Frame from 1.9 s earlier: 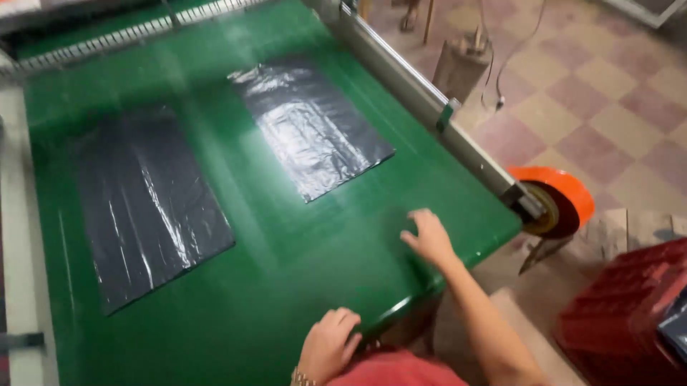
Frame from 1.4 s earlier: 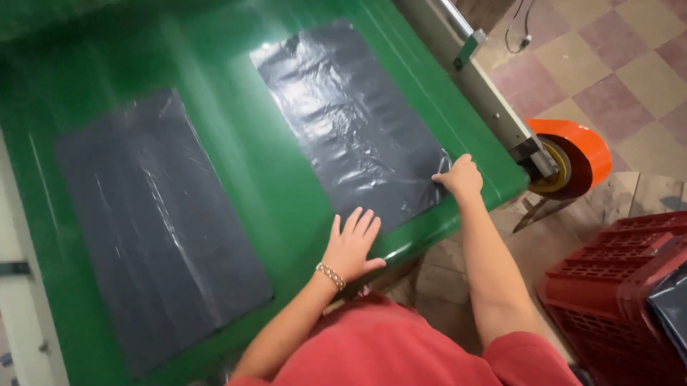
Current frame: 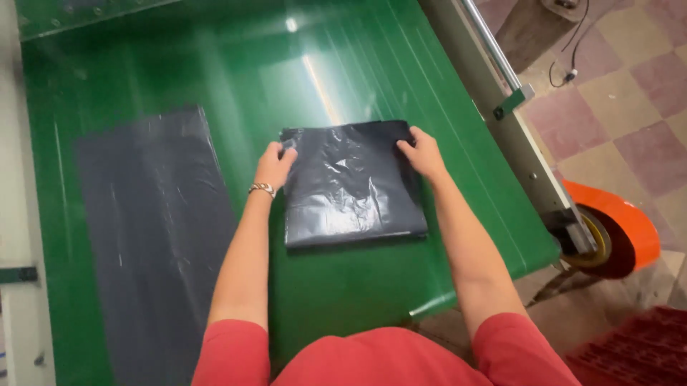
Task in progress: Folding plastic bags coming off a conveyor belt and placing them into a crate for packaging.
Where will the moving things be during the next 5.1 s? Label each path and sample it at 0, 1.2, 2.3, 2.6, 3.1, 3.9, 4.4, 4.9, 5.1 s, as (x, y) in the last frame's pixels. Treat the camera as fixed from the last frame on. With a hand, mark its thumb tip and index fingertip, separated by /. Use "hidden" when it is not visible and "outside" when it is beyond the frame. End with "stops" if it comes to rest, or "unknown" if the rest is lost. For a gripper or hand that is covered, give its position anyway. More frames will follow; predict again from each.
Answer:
black plastic bag: (352, 184) (345, 202) (353, 219) (359, 216) (373, 237) (372, 226) stops
black plastic bag: (156, 241) (156, 241) (156, 241) (156, 241) (156, 241) (156, 241) (164, 250) (162, 245) (160, 257)
left hand: (295, 153)/(282, 150) (268, 174)/(299, 178) (336, 251)/(317, 208) (318, 254)/(313, 252) (342, 221)/(340, 237) (284, 337)/(251, 311) (242, 332)/(235, 321) (149, 378)/(147, 361) outside
right hand: (398, 145)/(404, 140) (401, 217)/(395, 213) (377, 214)/(395, 181) (338, 258)/(333, 228) (388, 257)/(381, 255) (301, 314)/(290, 308) (253, 325)/(233, 301) (222, 328)/(227, 322) (226, 343)/(229, 336)

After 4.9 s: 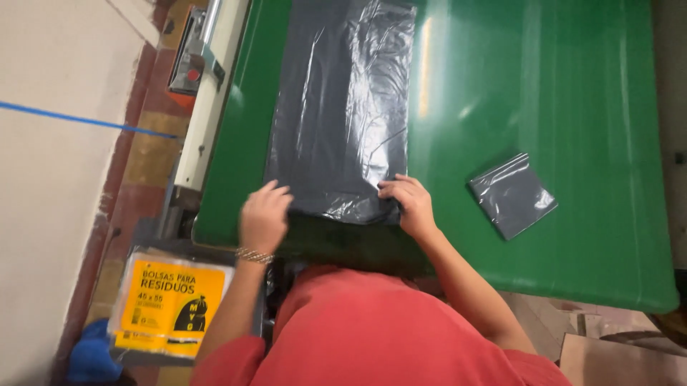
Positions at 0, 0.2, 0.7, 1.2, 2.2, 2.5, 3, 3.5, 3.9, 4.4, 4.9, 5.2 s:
black plastic bag: (341, 109) (345, 117) (352, 117) (357, 102) (356, 107) (361, 112) (361, 110) (354, 135) (360, 131) (374, 158) (389, 154) (418, 178)
left hand: (283, 211)/(290, 196) (256, 217)/(266, 208) (291, 85)/(287, 76) (297, 90)/(288, 95) (307, 129)/(286, 113) (377, 126)/(364, 91) (329, 94)/(344, 95) (294, 116)/(290, 110) (323, 162)/(321, 158) (367, 128)/(368, 157) (383, 133)/(370, 122) (422, 157)/(419, 147)
right hand: (376, 201)/(380, 198) (383, 212)/(387, 209) (414, 119)/(418, 110) (413, 88)/(422, 83) (415, 121)/(431, 102) (402, 69)/(419, 33) (400, 64)/(406, 47) (414, 148)/(407, 146) (400, 156)/(395, 142) (376, 192)/(370, 187) (398, 174)/(397, 173) (426, 193)/(442, 185)

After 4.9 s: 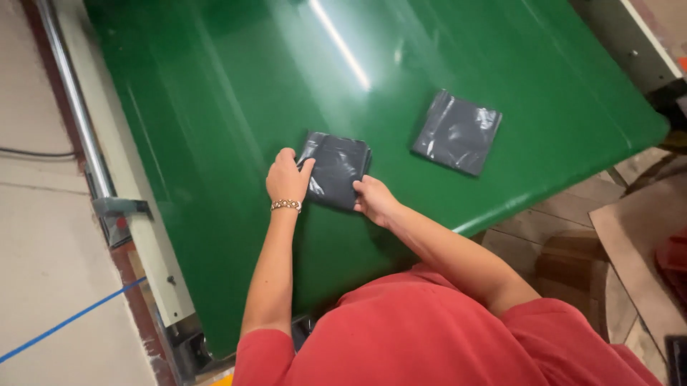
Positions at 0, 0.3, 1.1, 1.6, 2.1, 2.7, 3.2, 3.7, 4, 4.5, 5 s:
black plastic bag: (335, 169) (370, 179) (456, 133) (462, 139) (529, 248) outside outside outside outside outside outside
left hand: (312, 162)/(296, 160) (352, 170)/(343, 163) (438, 114)/(426, 116) (449, 129)/(436, 125) (526, 240)/(525, 232) outside outside outside outside outside (610, 295)/(606, 288)
right hand: (351, 184)/(350, 183) (381, 192)/(392, 172) (482, 136)/(509, 112) (479, 148)/(517, 115) (551, 260)/(554, 218) outside outside outside outside outside outside

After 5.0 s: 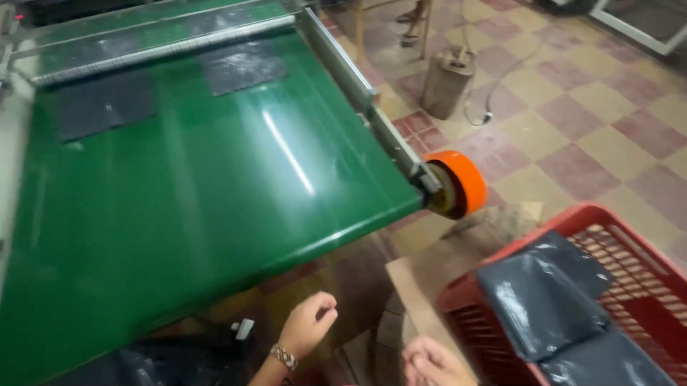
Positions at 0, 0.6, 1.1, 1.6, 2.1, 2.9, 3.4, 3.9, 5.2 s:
black plastic bag: (243, 62) (243, 62) (225, 160) (224, 145) (239, 126) (256, 164) (251, 155) (248, 160) (261, 178)
left hand: (333, 312)/(335, 307) (184, 322)/(183, 307) (174, 317)/(176, 301) (270, 280)/(269, 257) (264, 235)/(263, 233) (218, 153)/(215, 152) (221, 152)/(207, 143) (236, 169)/(247, 173) (259, 228)/(257, 230)
right hand: (415, 359)/(406, 359) (274, 299)/(277, 295) (328, 215)/(343, 206) (339, 204)/(358, 202) (338, 177)/(336, 167) (304, 146)/(308, 144) (294, 144)/(302, 128) (287, 139)/(288, 135) (258, 231)/(254, 223)

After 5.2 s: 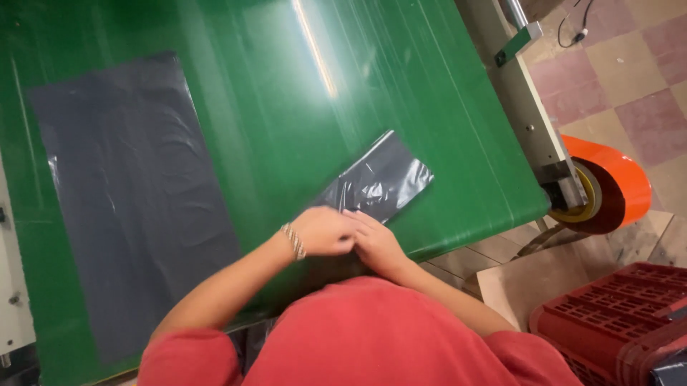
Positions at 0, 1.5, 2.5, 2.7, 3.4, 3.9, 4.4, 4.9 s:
black plastic bag: (374, 184) (388, 173) stops
black plastic bag: (137, 204) (137, 204) (147, 199) (165, 222) (209, 174) (204, 176) (191, 175) (193, 177)
left hand: (357, 242)/(351, 239) (245, 330)/(212, 295) (123, 342)/(125, 323) (111, 371)/(113, 356) (97, 149)/(86, 142) (66, 146)/(60, 145) (118, 246)/(112, 244) (176, 209)/(148, 186)
right hand: (349, 237)/(344, 226) (258, 275)/(246, 259) (176, 312)/(184, 298) (233, 305)/(221, 300) (209, 126)/(218, 114) (223, 138)/(233, 118) (244, 196)/(248, 172) (216, 124)/(206, 89)

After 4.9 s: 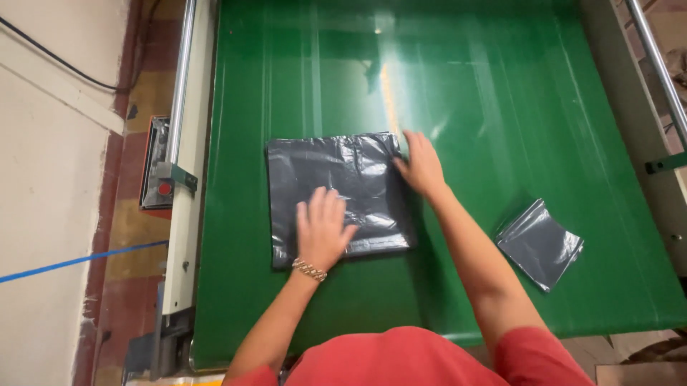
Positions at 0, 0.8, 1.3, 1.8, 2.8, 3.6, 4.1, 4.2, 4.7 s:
black plastic bag: (339, 197) (331, 225) (340, 230) (358, 249) (382, 242) (541, 242) (541, 239) (534, 239) (561, 265)
left hand: (356, 227)/(342, 200) (262, 204)/(286, 198) (282, 251)/(268, 228) (335, 303)/(327, 300) (377, 229)/(369, 225) (534, 219)/(520, 218) (542, 226)/(530, 202) (536, 223)/(515, 203) (559, 263)/(557, 246)
right hand: (396, 161)/(404, 131) (389, 225)/(386, 226) (399, 246)/(396, 248) (343, 299)/(333, 287) (395, 261)/(399, 250) (564, 266)/(607, 253) (517, 263)/(551, 238) (517, 264)/(548, 239) (557, 285)/(616, 264)

